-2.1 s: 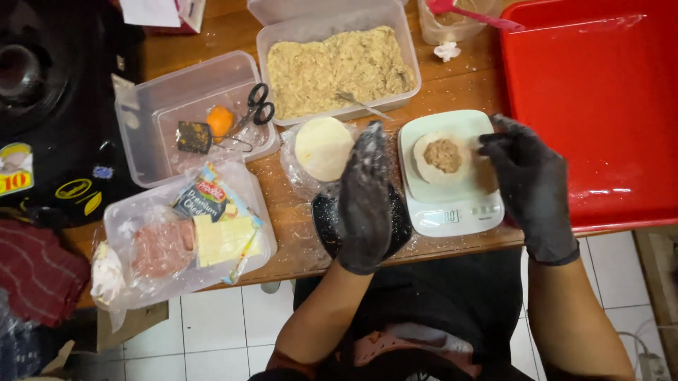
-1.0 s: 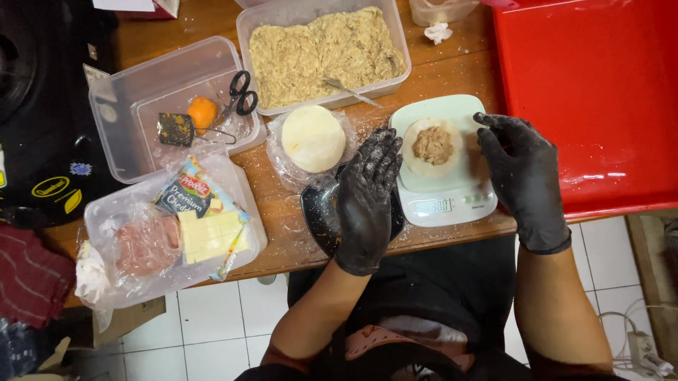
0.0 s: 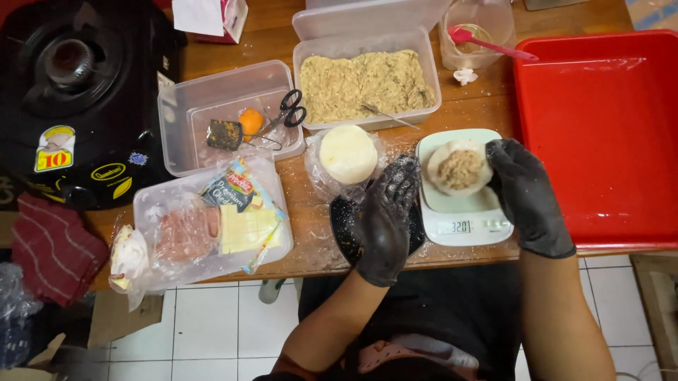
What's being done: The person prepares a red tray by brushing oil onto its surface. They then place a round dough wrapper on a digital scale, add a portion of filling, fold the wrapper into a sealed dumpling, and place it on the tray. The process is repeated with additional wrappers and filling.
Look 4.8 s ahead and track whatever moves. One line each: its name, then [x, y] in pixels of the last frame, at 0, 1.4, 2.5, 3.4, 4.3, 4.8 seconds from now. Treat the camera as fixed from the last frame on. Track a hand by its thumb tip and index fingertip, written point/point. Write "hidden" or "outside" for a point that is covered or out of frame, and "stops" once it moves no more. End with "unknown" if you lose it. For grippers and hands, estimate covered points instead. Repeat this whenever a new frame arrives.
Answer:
round dough wrapper with filling (dumpling): [459, 168] [415, 205] [428, 191] [428, 190] [427, 195] [437, 190]
left hand: [374, 173]/[385, 165] [369, 185]/[404, 169] [396, 169]/[419, 163] [401, 170]/[416, 165] [404, 173]/[423, 168] [397, 177]/[420, 175]
right hand: [484, 145]/[478, 145] [439, 196]/[444, 191] [444, 181]/[450, 177] [441, 182]/[449, 177] [438, 190]/[449, 181] [448, 184]/[457, 184]

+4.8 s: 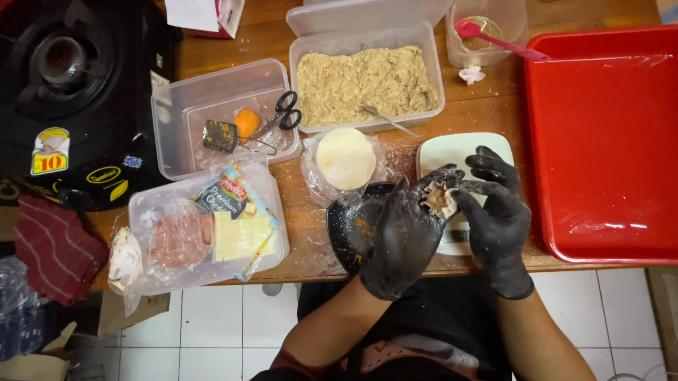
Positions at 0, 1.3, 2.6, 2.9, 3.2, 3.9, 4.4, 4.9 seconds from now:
round dough wrapper with filling (dumpling): [438, 199] [427, 205] [479, 204] [460, 203] [416, 197] [370, 179] [367, 186] [370, 192]
metal fork: [389, 121] [389, 121] [389, 121] [389, 121] [389, 121] [398, 124] [418, 106] [453, 108]
left hand: [397, 182]/[421, 181] [402, 172]/[424, 169] [432, 212]/[434, 186] [452, 221]/[452, 180] [448, 211]/[424, 172] [387, 181]/[376, 163] [394, 184]/[385, 178] [399, 191]/[382, 187]
right hand: [450, 194]/[459, 195] [445, 196]/[450, 196] [431, 201]/[448, 171] [412, 204]/[436, 173] [436, 204]/[433, 162] [404, 147]/[421, 113] [427, 108]/[426, 115] [476, 103]/[467, 105]

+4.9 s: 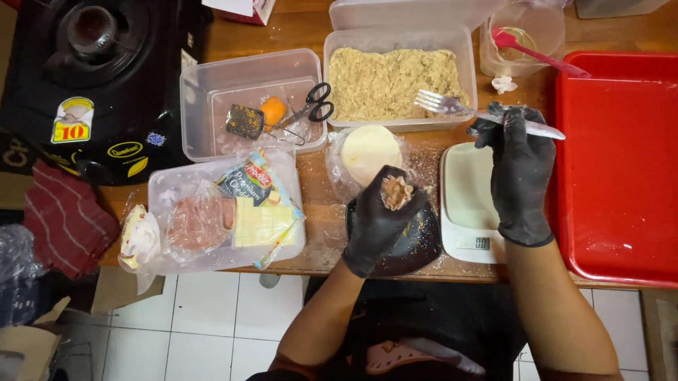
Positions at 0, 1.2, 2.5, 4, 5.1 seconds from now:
round dough wrapper with filling (dumpling): [396, 193] [409, 199] [421, 216] [415, 212] [361, 203]
metal fork: [488, 116] [496, 171] [506, 174] [507, 177] [436, 126]
left hand: [426, 194]/[409, 189] [437, 202]/[421, 185] [450, 221]/[440, 197] [447, 209]/[431, 197] [388, 196]/[376, 187]
right hand: [511, 113]/[502, 114] [520, 142]/[502, 162] [518, 144]/[505, 167] [523, 150]/[510, 170] [435, 123]/[427, 118]

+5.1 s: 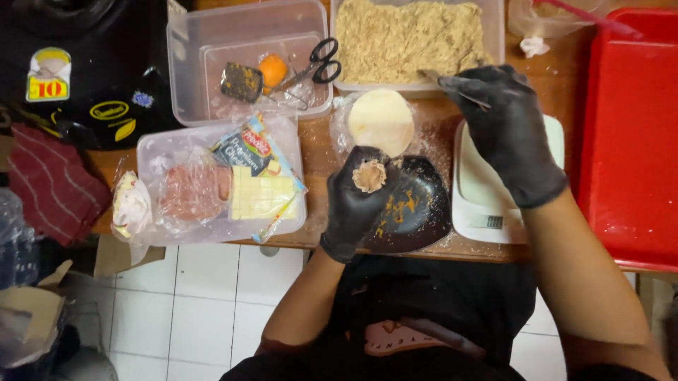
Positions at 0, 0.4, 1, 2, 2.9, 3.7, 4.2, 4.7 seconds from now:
round dough wrapper with filling (dumpling): [369, 176] [362, 186] [367, 189] [386, 181] [410, 203] [418, 208] [482, 199] [661, 232]
pinch of grated carrot: hidden hidden hidden [429, 184] [411, 202] [422, 204] [483, 198] hidden
left hand: [399, 169]/[385, 158] [388, 185]/[372, 170] [391, 185]/[373, 169] [409, 189]/[387, 158] [428, 210]/[420, 182] [448, 219]/[436, 187] [474, 225]/[496, 208] [572, 209]/[590, 195]
right hand: [456, 87]/[447, 81] [453, 176]/[446, 160] [401, 226]/[386, 196] [436, 182]/[436, 176] [429, 228]/[407, 205] [450, 230]/[421, 211] [503, 249]/[506, 183] [641, 248]/[646, 214]

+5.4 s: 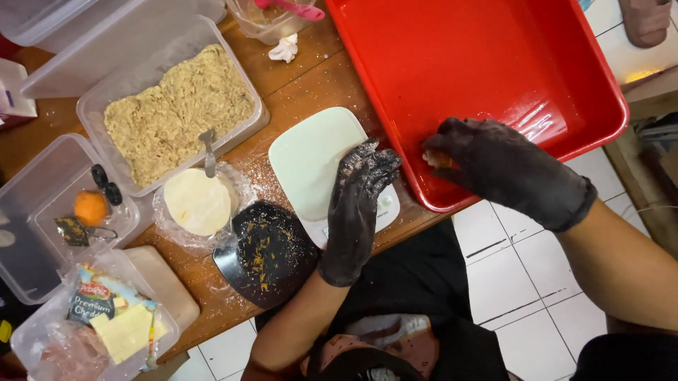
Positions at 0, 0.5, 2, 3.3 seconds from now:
round dough wrapper with filling (dumpling): [440, 159] [446, 158] [436, 183] [394, 225]
pinch of grated carrot: hidden hidden [437, 180] [394, 224]
left hand: [365, 170]/[378, 150] [352, 166]/[368, 143] [356, 183]/[369, 158] [208, 297]/[206, 268]
right hand: [437, 165]/[430, 148] [444, 165]/[434, 153] [442, 178]/[430, 156] [204, 231]/[198, 222]

